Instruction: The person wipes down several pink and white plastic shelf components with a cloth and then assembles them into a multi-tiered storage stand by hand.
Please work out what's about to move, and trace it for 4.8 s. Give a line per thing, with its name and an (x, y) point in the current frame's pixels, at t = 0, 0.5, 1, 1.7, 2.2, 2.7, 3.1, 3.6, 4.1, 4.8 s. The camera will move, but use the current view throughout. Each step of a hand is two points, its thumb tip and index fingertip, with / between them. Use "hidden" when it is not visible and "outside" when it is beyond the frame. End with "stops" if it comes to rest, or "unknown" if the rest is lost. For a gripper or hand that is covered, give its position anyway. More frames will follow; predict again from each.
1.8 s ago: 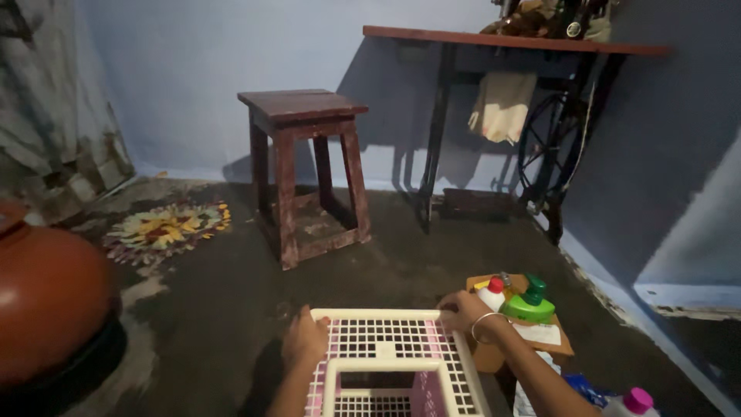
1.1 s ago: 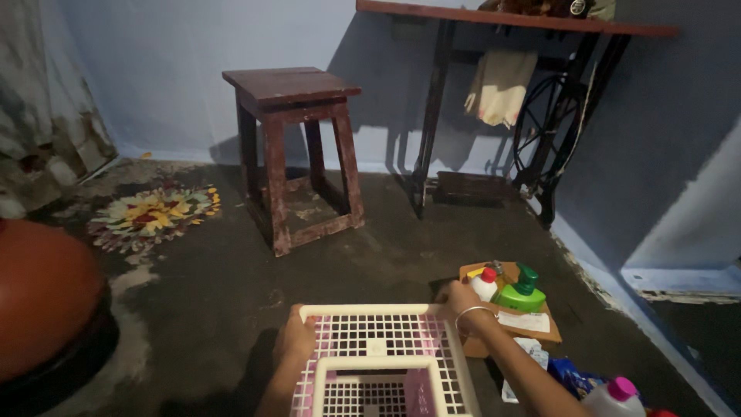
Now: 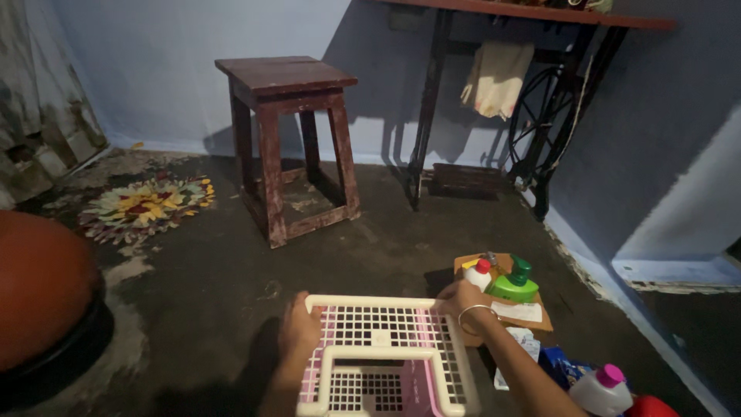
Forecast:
left hand: (316, 306)/(305, 292) (414, 357)/(408, 365) (427, 369)/(422, 359) (429, 354)/(431, 357) (440, 355)/(435, 350) (439, 358)/(424, 358) (418, 362)/(414, 362) (430, 358)/(423, 351) (429, 360)/(430, 348) (431, 347)/(440, 357)
right hand: (434, 312)/(438, 301) (428, 337)/(429, 341) (439, 345)/(438, 341) (434, 341)/(438, 340) (436, 336)/(437, 331) (440, 337)/(442, 333) (436, 339)/(435, 341) (435, 345)/(435, 344) (432, 345)/(432, 344) (433, 346)/(439, 351)

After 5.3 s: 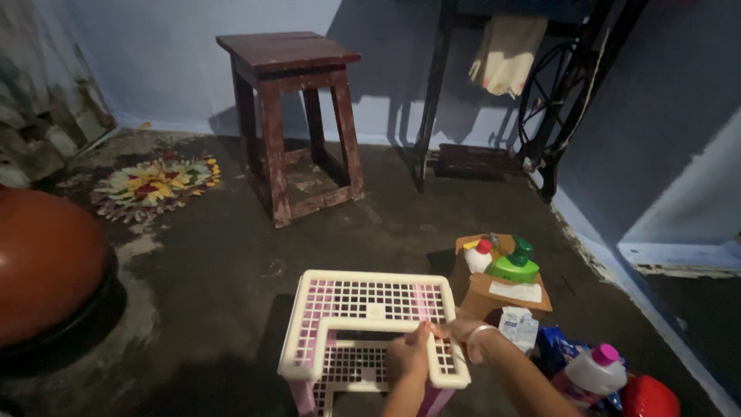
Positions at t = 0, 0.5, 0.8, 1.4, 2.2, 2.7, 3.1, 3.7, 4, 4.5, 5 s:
pink and white plastic shelf rack: (374, 341) (374, 341) (380, 335) (384, 339) (369, 354) (369, 354) (351, 337) (367, 347) (357, 361) (335, 368) (314, 374)
left hand: (427, 325)/(425, 339) (311, 308)/(290, 321) (311, 290)/(302, 307) (301, 310)/(309, 311) (304, 310)/(303, 322) (320, 318)/(304, 329) (280, 306)/(274, 320) (277, 316)/(311, 331) (294, 342)/(298, 334) (242, 378)/(258, 374) (223, 389)/(242, 378)
right hand: (427, 328)/(428, 321) (447, 300)/(455, 305) (335, 252)/(364, 217) (285, 275)/(301, 250) (406, 304)/(431, 276) (411, 323)/(436, 288) (417, 321)/(423, 316) (302, 381)/(318, 356) (290, 387)/(323, 342) (415, 316)/(423, 310) (387, 317)/(394, 309)

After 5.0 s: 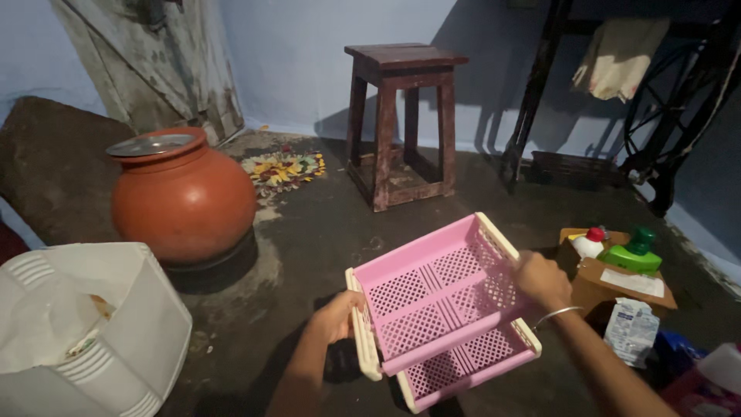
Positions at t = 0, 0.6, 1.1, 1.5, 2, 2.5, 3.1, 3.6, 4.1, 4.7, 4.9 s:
pink and white plastic shelf rack: (440, 307) (432, 305) (438, 307) (450, 304) (433, 296) (428, 293) (427, 294) (428, 291) (423, 293) (433, 295) (432, 291)
left hand: (362, 308)/(374, 306) (353, 316)/(367, 310) (360, 314)/(372, 306) (368, 310)/(375, 306) (353, 321)/(359, 318) (352, 330)/(357, 326) (349, 332)/(356, 327) (351, 332)/(355, 329) (348, 336)/(359, 329) (335, 324)/(341, 326) (340, 325)/(349, 324)
right hand: (513, 262)/(517, 259) (501, 253)/(507, 246) (505, 256)/(517, 252) (458, 329)/(452, 328) (418, 333)/(421, 328) (408, 338)/(413, 329) (410, 343)/(412, 340) (410, 337)/(412, 337) (403, 342)/(409, 342) (407, 350)/(411, 345) (414, 347)/(423, 328)

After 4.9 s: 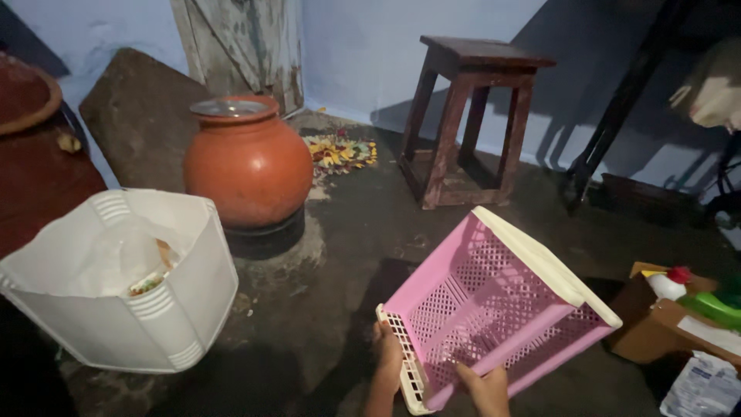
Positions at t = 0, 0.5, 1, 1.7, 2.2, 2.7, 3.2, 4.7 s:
pink and white plastic shelf rack: (489, 310) (545, 308) (590, 325) (614, 366) (607, 368) (569, 351) (578, 349) (542, 353)
left hand: (385, 325)/(392, 325) (438, 315)/(437, 317) (447, 305)/(447, 314) (480, 309)/(477, 316) (471, 312)/(468, 319) (463, 340)/(450, 332) (460, 357)/(445, 347) (423, 253)/(417, 255)
right hand: (460, 365)/(472, 347) (446, 314)/(450, 284) (476, 287)/(477, 280) (505, 298)/(503, 288) (498, 300)/(499, 299) (456, 312)/(463, 311) (426, 314)/(429, 308) (515, 197)/(549, 173)

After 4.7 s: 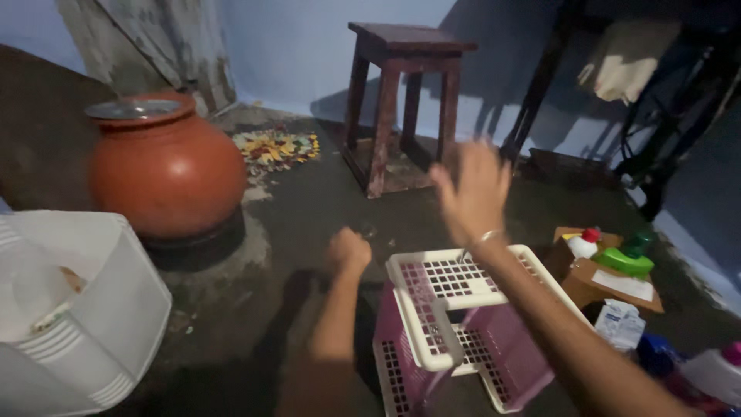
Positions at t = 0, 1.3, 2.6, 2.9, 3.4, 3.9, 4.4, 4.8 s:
pink and white plastic shelf rack: (472, 327) (486, 324) (476, 324) (448, 292) (419, 265) (421, 297) (423, 292) (417, 290)
left hand: (360, 241)/(355, 243) (362, 249)/(360, 258) (370, 266)/(365, 274) (378, 286)/(371, 288) (383, 215)/(383, 209) (414, 288)/(414, 249) (429, 280)/(415, 276) (394, 269)/(392, 273)
right hand: (436, 176)/(467, 148) (404, 249)/(419, 218) (414, 320)/(413, 260) (477, 254)/(484, 215) (496, 327)/(507, 296) (555, 304)/(563, 300) (430, 239)/(439, 219) (438, 161)/(460, 134)

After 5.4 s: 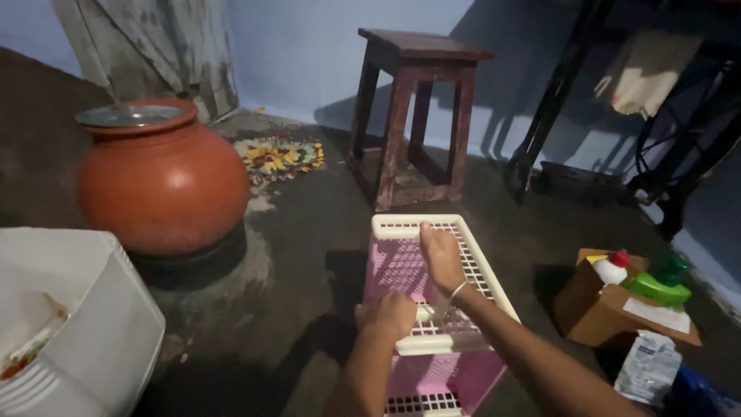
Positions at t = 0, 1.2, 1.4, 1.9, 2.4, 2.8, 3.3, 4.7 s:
pink and white plastic shelf rack: (434, 315) (438, 321) (437, 322) (447, 321) (480, 336) (548, 377) (547, 366) (519, 349)
left hand: (407, 303)/(402, 303) (408, 302)/(401, 301) (410, 305)/(403, 303) (452, 354)/(433, 303) (466, 276)/(466, 262) (519, 297)/(524, 282) (512, 292)/(510, 283) (427, 294)/(424, 290)
right hand: (428, 223)/(428, 249) (416, 246)/(435, 207) (418, 241)/(433, 204) (460, 252)/(487, 219) (581, 309)/(611, 280) (561, 307)/(562, 286) (543, 300)/(561, 288) (606, 316)/(611, 322)

